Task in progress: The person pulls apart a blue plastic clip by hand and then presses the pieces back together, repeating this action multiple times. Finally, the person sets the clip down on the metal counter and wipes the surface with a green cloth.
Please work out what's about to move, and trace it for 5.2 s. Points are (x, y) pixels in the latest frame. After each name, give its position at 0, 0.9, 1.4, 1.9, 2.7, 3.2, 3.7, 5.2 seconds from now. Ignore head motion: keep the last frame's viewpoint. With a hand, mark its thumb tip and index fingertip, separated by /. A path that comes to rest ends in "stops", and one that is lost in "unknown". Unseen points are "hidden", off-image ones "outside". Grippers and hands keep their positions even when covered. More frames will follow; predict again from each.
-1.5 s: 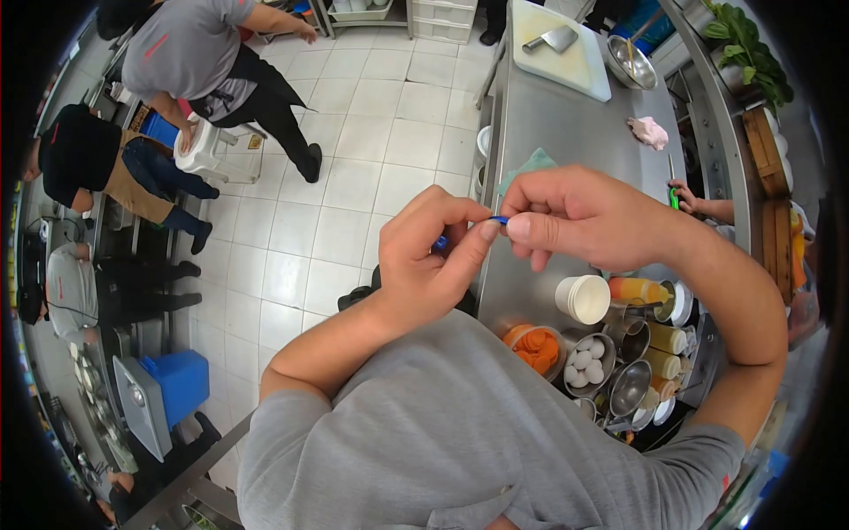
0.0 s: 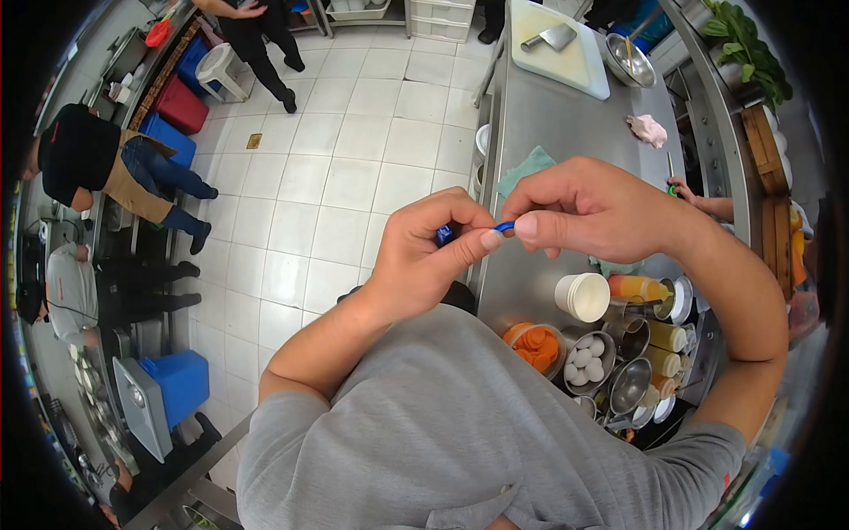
dark blue plastic clip body: (444, 235) (448, 225) (436, 213) (435, 222) (433, 236) stops
left hand: (497, 239)/(488, 240) (482, 212)/(488, 228) (463, 196)/(480, 216) (414, 220)/(428, 244) (484, 239)/(484, 241) (490, 249)/(480, 245) stops
right hand: (516, 230)/(517, 243) (520, 238)/(509, 223) (512, 218)/(507, 226) (525, 230)/(510, 231) (519, 220)/(516, 235) (515, 225)/(516, 243) (515, 245)/(515, 243) (516, 247)/(501, 249)

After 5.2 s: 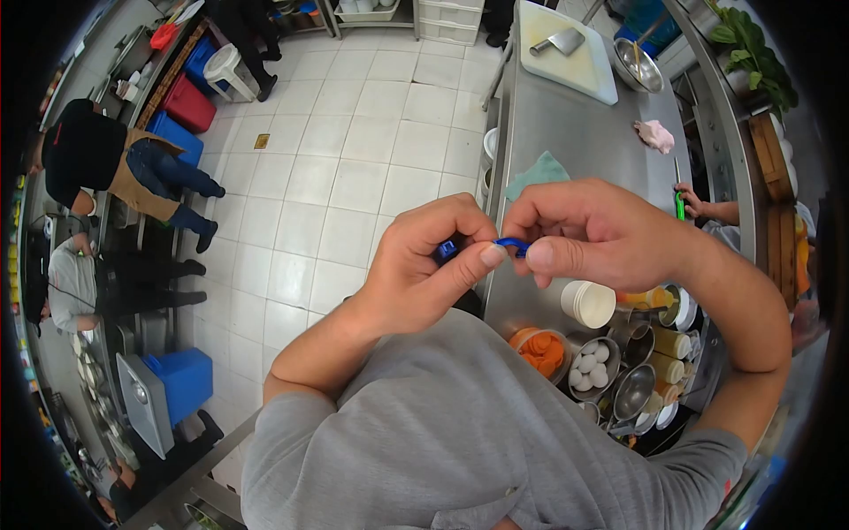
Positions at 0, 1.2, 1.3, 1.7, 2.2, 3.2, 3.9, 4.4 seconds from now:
curved blue plastic clip piece: (512, 245) (510, 255) (508, 254) (512, 223) hidden hidden (480, 23) outside
dark blue plastic clip body: (447, 249) (444, 266) (446, 269) (428, 244) (440, 193) hidden (440, 18) (494, 4)
green cloth: (537, 174) (537, 174) (537, 174) (537, 174) (567, 157) (589, 89) (554, 66) hidden
left hand: (501, 254)/(489, 253) (499, 265)/(485, 258) (494, 261)/(485, 255) (481, 224)/(475, 218) (469, 184)/(476, 171) (542, 190)/(549, 188) (452, 19)/(450, 26) outside/(512, 4)
right hand: (527, 257)/(511, 257) (522, 280)/(510, 265) (521, 279)/(510, 264) (526, 244)/(519, 233) (577, 185)/(583, 169) (607, 150)/(612, 148) (473, 26)/(481, 24) outside

